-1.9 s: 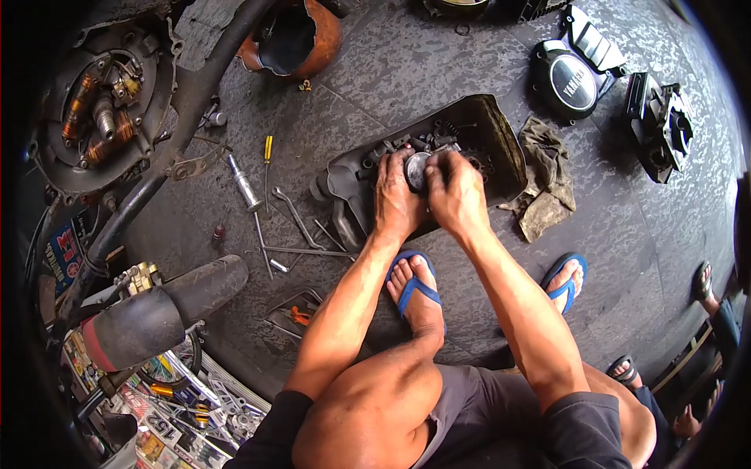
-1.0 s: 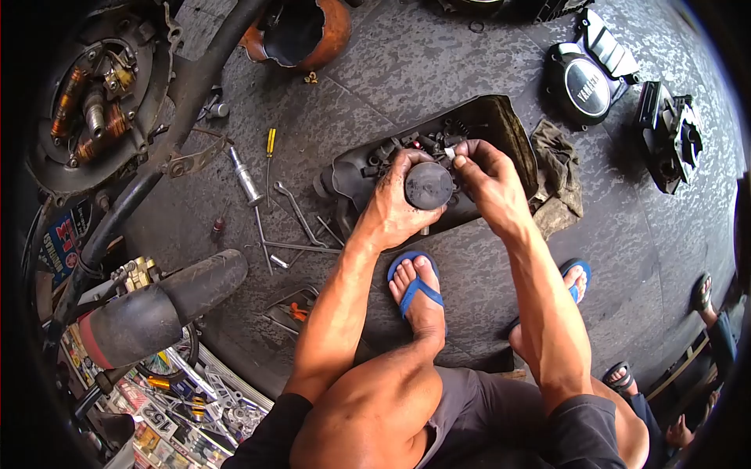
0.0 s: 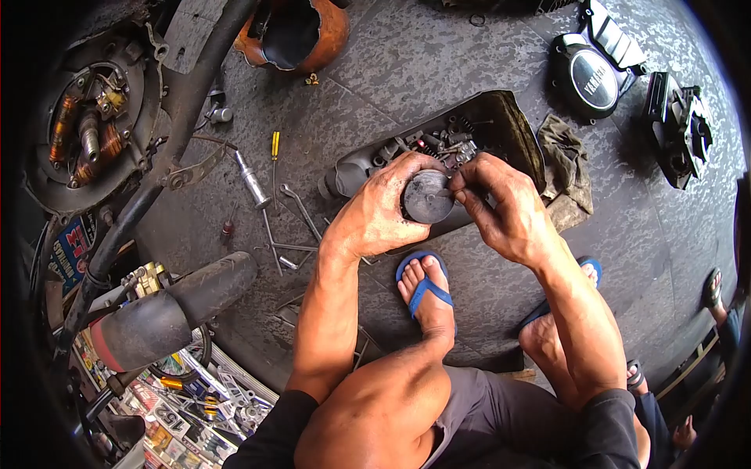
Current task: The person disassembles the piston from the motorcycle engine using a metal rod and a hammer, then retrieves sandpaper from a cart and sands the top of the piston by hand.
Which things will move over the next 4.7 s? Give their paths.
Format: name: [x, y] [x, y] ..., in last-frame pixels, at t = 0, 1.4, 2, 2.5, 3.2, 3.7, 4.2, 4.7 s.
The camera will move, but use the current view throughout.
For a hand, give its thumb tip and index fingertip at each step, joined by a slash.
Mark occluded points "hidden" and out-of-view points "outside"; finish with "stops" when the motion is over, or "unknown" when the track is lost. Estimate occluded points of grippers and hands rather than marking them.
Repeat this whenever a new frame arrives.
metal piston with wrist pin: [428, 196] [431, 175] [431, 169] [432, 166] [430, 173] stops
small piece of sandpaper: [447, 192] [455, 181] [446, 175] [444, 177] [470, 189] [446, 191] [452, 193] [450, 185]
left hand: [425, 219]/[441, 167] [445, 195]/[428, 143] [450, 181]/[414, 128] [447, 193]/[427, 128] [457, 198]/[421, 132] [468, 194]/[418, 139] [468, 187]/[411, 143] [472, 189]/[412, 141]
right hand: [467, 192]/[463, 182] [466, 187]/[467, 181] [462, 185]/[467, 178] [466, 182]/[470, 173] [487, 195]/[492, 185] [465, 201]/[469, 192] [454, 202]/[459, 194] [463, 204]/[469, 188]

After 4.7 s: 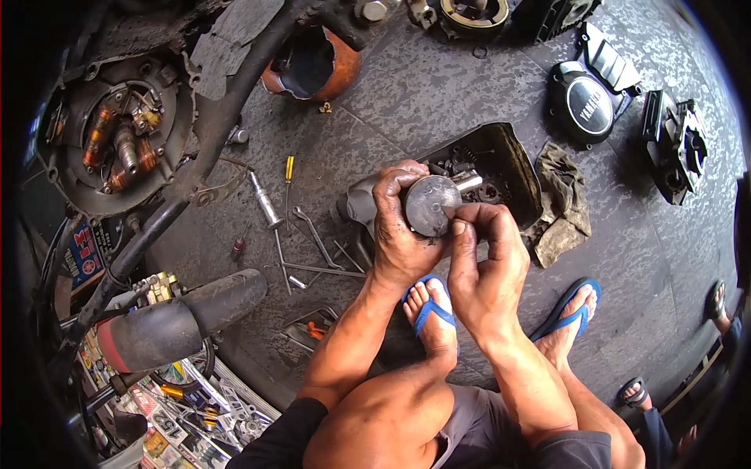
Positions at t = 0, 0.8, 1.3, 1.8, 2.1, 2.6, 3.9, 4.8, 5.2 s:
metal piston with wrist pin: [433, 205] [435, 205] [435, 209] [440, 209] [439, 212] [436, 211] [441, 225] [437, 228] [429, 236]
small piece of sandpaper: [451, 212] [433, 235] [467, 221] [454, 221] [441, 235] [429, 239] [465, 219] [480, 204] [480, 222]
left hand: [471, 216]/[417, 173] [471, 214]/[414, 170] [472, 217]/[414, 172] [469, 222]/[422, 176] [469, 224]/[421, 177] [473, 224]/[420, 179] [455, 242]/[440, 183] [454, 244]/[431, 187] [446, 260]/[433, 192]
right hand: [462, 229]/[467, 215] [448, 242]/[449, 234] [476, 237]/[481, 230] [468, 232]/[473, 225] [456, 244]/[459, 235] [447, 249]/[450, 242] [471, 234]/[473, 225] [491, 214]/[491, 209] [490, 226]/[491, 217]

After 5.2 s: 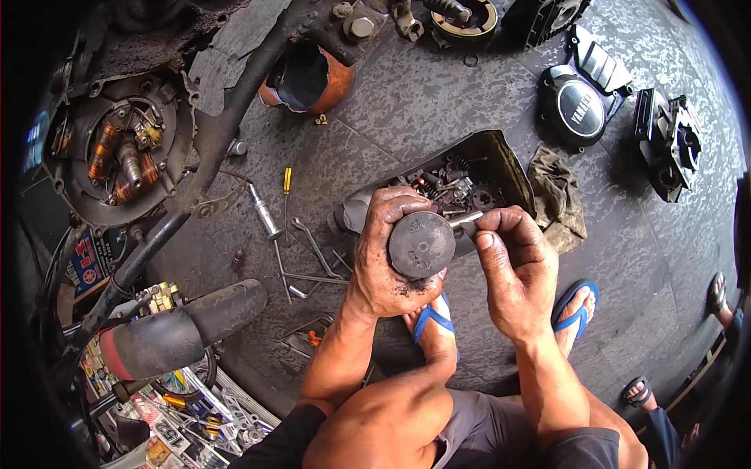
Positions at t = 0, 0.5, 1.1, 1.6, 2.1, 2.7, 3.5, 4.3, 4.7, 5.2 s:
metal piston with wrist pin: [421, 244] [418, 252] [414, 243] [421, 225] [402, 233] [407, 250] [426, 228] [414, 242] stops
small piece of sandpaper: [471, 229] [462, 253] [482, 235] [486, 219] [437, 277] [470, 246] [454, 242] [446, 235] [436, 239] [446, 242]
left hand: [439, 267]/[423, 201] [424, 291]/[417, 207] [422, 288]/[416, 202] [418, 264]/[411, 185] [422, 270]/[408, 191] [379, 283]/[430, 225] [324, 232]/[399, 174] [364, 212]/[407, 198] [370, 216]/[410, 201] [362, 214]/[411, 200]
right hand: [481, 232]/[481, 223] [477, 257]/[474, 247] [494, 241]/[488, 229] [500, 223]/[493, 213] [447, 275]/[445, 270] [475, 246]/[472, 240] [463, 246]/[457, 239] [461, 236]/[461, 224] [450, 250]/[446, 236] [460, 253]/[462, 241]

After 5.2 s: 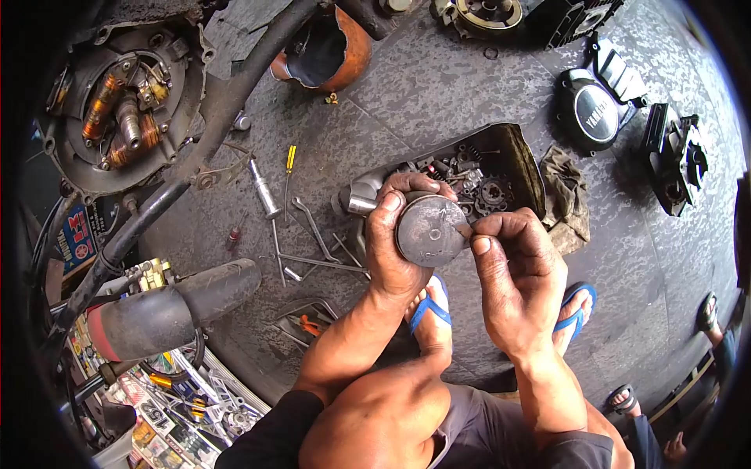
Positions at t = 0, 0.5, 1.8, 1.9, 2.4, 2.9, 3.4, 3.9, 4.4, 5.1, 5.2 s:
metal piston with wrist pin: [431, 230] [440, 227] [428, 211] [428, 216] [425, 214] [425, 207] [425, 206] [423, 214] [425, 225] [421, 217] [421, 217]
small piece of sandpaper: [465, 231] [450, 237] [436, 200] [435, 198] [424, 207] [412, 216] [408, 217] [413, 233] [452, 207] [437, 234] [445, 228]
left hand: [378, 195]/[429, 186] [395, 196]/[431, 187] [399, 191]/[419, 183] [401, 188]/[422, 181] [394, 189]/[424, 183] [385, 190]/[418, 182] [382, 188]/[417, 182] [378, 186]/[417, 179] [380, 191]/[420, 179] [370, 185]/[411, 177] [368, 185]/[406, 177]
right hand: [478, 244]/[482, 232] [468, 249]/[469, 237] [437, 228]/[440, 216] [451, 213]/[454, 199] [450, 210]/[455, 196] [444, 217]/[445, 210] [434, 229]/[437, 216] [436, 242]/[435, 231] [470, 221]/[474, 208] [452, 243]/[455, 237] [455, 237]/[459, 233]

